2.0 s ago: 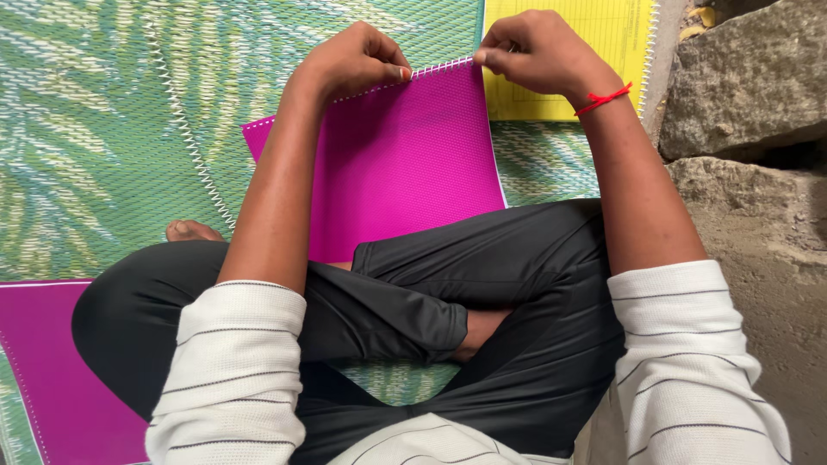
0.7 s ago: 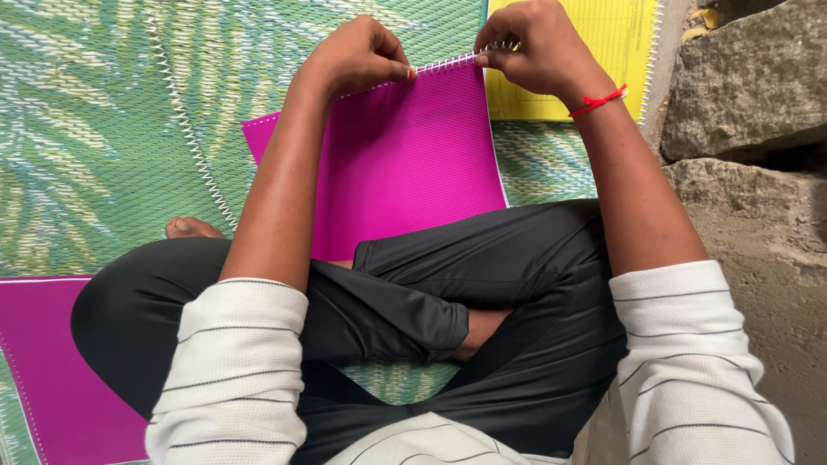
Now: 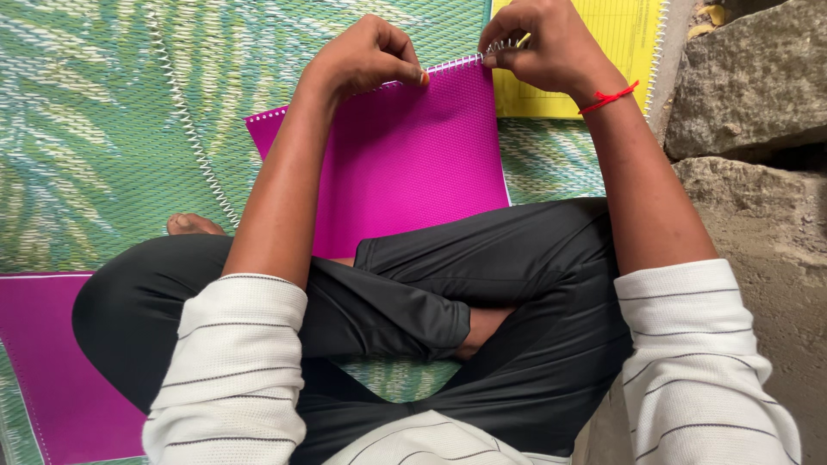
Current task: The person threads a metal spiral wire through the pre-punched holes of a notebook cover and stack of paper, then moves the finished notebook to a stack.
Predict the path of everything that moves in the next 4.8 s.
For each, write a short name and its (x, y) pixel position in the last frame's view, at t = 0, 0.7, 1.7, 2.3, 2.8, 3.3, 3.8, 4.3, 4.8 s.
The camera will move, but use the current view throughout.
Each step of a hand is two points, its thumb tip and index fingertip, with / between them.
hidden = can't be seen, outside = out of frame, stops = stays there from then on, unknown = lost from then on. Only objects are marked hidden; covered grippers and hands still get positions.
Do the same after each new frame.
white spiral binding coil: (491, 52) (489, 52) (528, 58) (531, 79) (522, 76) (525, 81) (528, 87) (515, 76) (461, 80)
right hand: (487, 57)/(486, 46) (481, 55)/(486, 46) (448, 86)/(445, 63) (438, 70)/(448, 74) (432, 81)/(427, 70) (450, 82)/(442, 78) (443, 93)/(443, 80) (439, 86)/(438, 78) (467, 78)/(460, 73)

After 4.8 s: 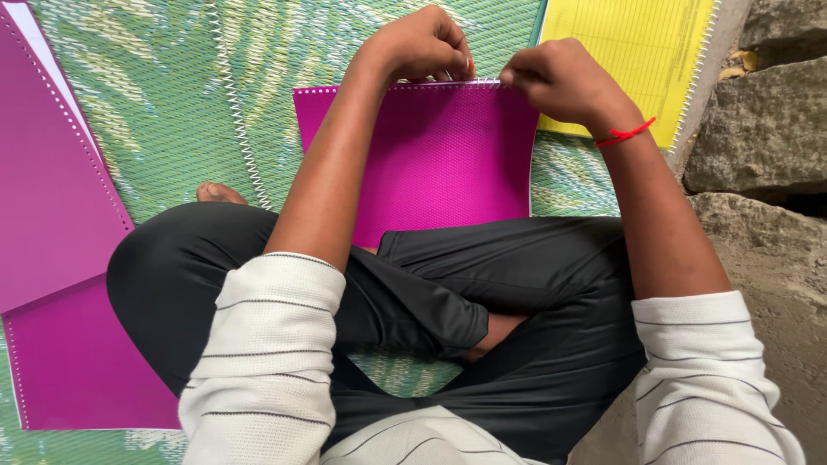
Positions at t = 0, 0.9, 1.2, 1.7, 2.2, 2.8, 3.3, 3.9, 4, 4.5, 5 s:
white spiral binding coil: (504, 81) (536, 84) (533, 83) (536, 84) (570, 93) (557, 93) (556, 87) (493, 78) (489, 78) (553, 84) (555, 84)
left hand: (460, 67)/(467, 72) (465, 91)/(464, 82) (458, 81)/(461, 79) (459, 86)/(466, 76) (465, 94)/(464, 79) (460, 91)/(458, 72) (458, 88)/(465, 73) (457, 79)/(467, 66) (452, 76)/(462, 64) (448, 81)/(462, 66) (455, 80)/(456, 67)
right hand: (511, 80)/(504, 74) (498, 91)/(501, 79) (503, 85)/(501, 79) (501, 93)/(499, 81) (501, 87)/(490, 83) (511, 93)/(497, 79) (500, 82)/(493, 74) (500, 66)/(494, 68) (507, 82)/(498, 80) (484, 73)/(483, 70) (478, 73)/(475, 70)

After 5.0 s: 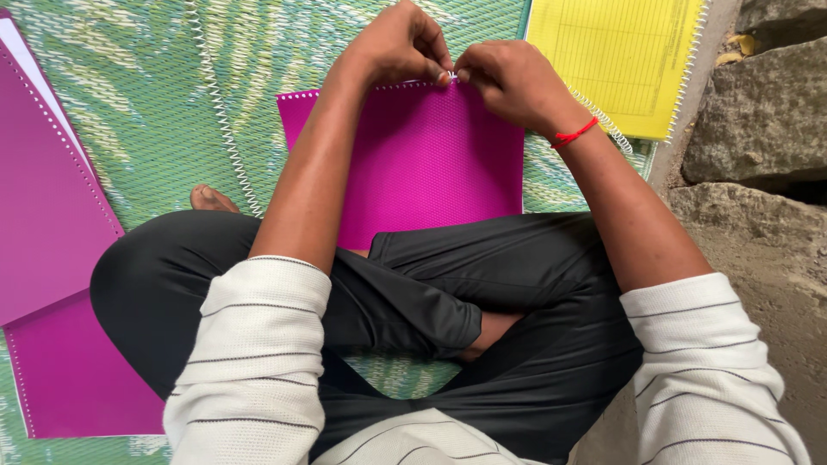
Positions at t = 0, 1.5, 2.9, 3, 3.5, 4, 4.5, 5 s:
magenta punched notebook: (411, 164) (413, 174) (453, 66) (454, 67) outside (457, 15) (453, 62) outside
white spiral binding coil: (543, 83) (569, 89) (661, 28) (664, 27) (612, 20) (621, 18) (653, 32) (611, 11)
left hand: (443, 82)/(444, 69) (452, 93)/(448, 86) (366, 47)/outside (368, 30)/outside (381, 33)/(374, 18) (369, 53)/(363, 24) (345, 51)/(355, 7) (354, 19)/(356, 3)
right hand: (466, 75)/(462, 72) (509, 93)/(520, 88) (624, 31)/(632, 8) (621, 26)/(629, 1) (584, 24)/outside (591, 31)/outside (610, 45)/(618, 16) (599, 20)/outside

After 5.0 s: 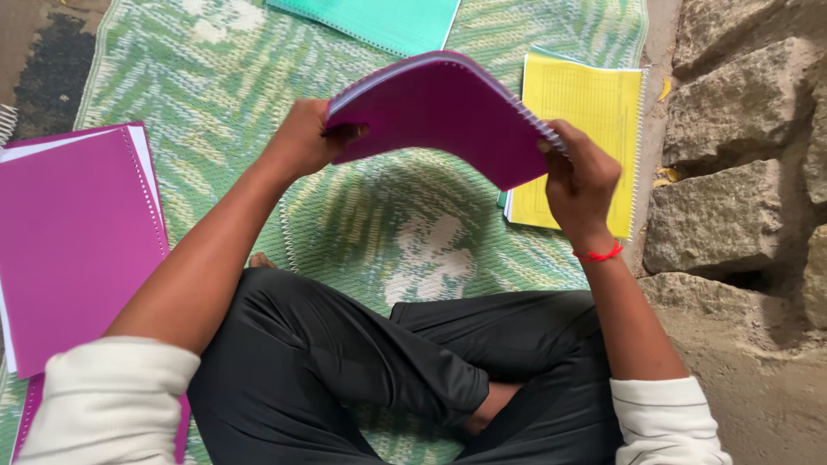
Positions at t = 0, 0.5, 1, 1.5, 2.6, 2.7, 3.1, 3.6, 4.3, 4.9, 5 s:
magenta punched notebook: (437, 107) (432, 103) (410, 192) (403, 197) (405, 235) (404, 236) (401, 239) stops
white spiral binding coil: (553, 137) (548, 135) (517, 147) (509, 157) (481, 169) stops
left hand: (362, 132)/(364, 121) (358, 130)/(353, 120) (345, 178)/(341, 133) (416, 137)/(429, 111) (429, 170)/(431, 167) (424, 170)/(432, 167) (424, 173)/(423, 168) (421, 174)/(420, 169) (421, 176)/(421, 172) (432, 169)/(416, 173) (429, 171)/(420, 172)
right hand: (546, 142)/(551, 123) (557, 143)/(545, 118) (496, 161)/(494, 150) (481, 166)/(477, 161) (475, 169)/(474, 166) (478, 171)/(475, 165) (474, 176)/(472, 164) (495, 165)/(495, 157) (496, 172)/(498, 172) (505, 172)/(505, 182) (501, 173)/(503, 174)

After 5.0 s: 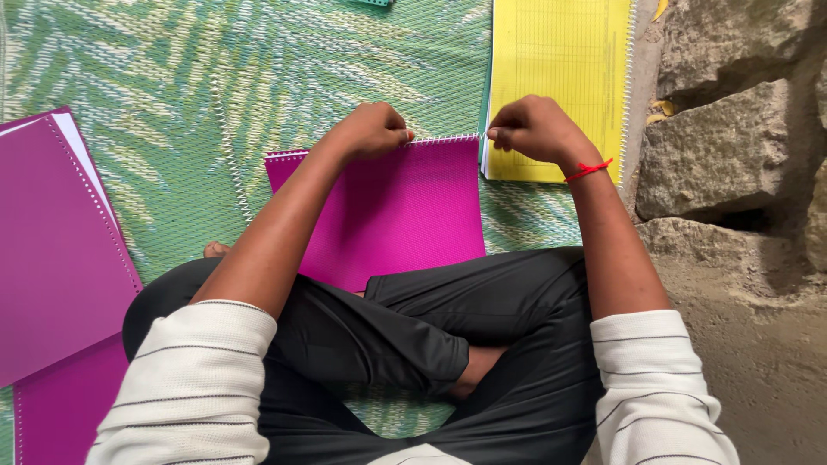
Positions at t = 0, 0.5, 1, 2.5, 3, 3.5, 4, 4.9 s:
left hand: (412, 136)/(404, 138) (402, 136)/(411, 135) (402, 143)/(406, 131) (406, 143)/(406, 133) (399, 129)/(406, 121) (395, 135)/(399, 128) (393, 134)/(398, 127) (396, 142)/(403, 127)

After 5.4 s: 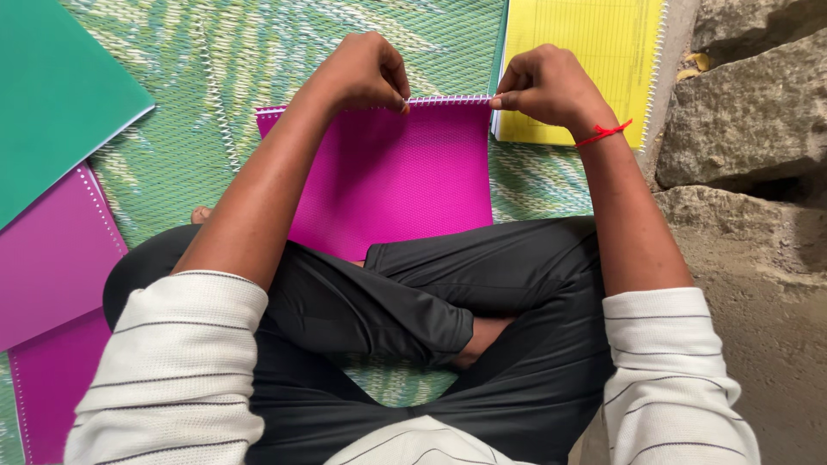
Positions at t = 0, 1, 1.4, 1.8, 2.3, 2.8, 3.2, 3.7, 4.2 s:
left hand: (399, 109)/(400, 93) (398, 105)/(398, 94) (397, 99)/(395, 91) (400, 97)/(401, 87) (395, 96)/(396, 92) (388, 105)/(388, 79) (394, 104)/(397, 84) (380, 96)/(397, 89) (385, 99)/(398, 88)
right hand: (496, 104)/(504, 94) (490, 105)/(495, 94) (495, 104)/(500, 91) (491, 103)/(495, 90) (491, 99)/(492, 88) (486, 97)/(492, 85) (488, 89)/(493, 95) (485, 95)/(488, 84) (482, 97)/(489, 86)

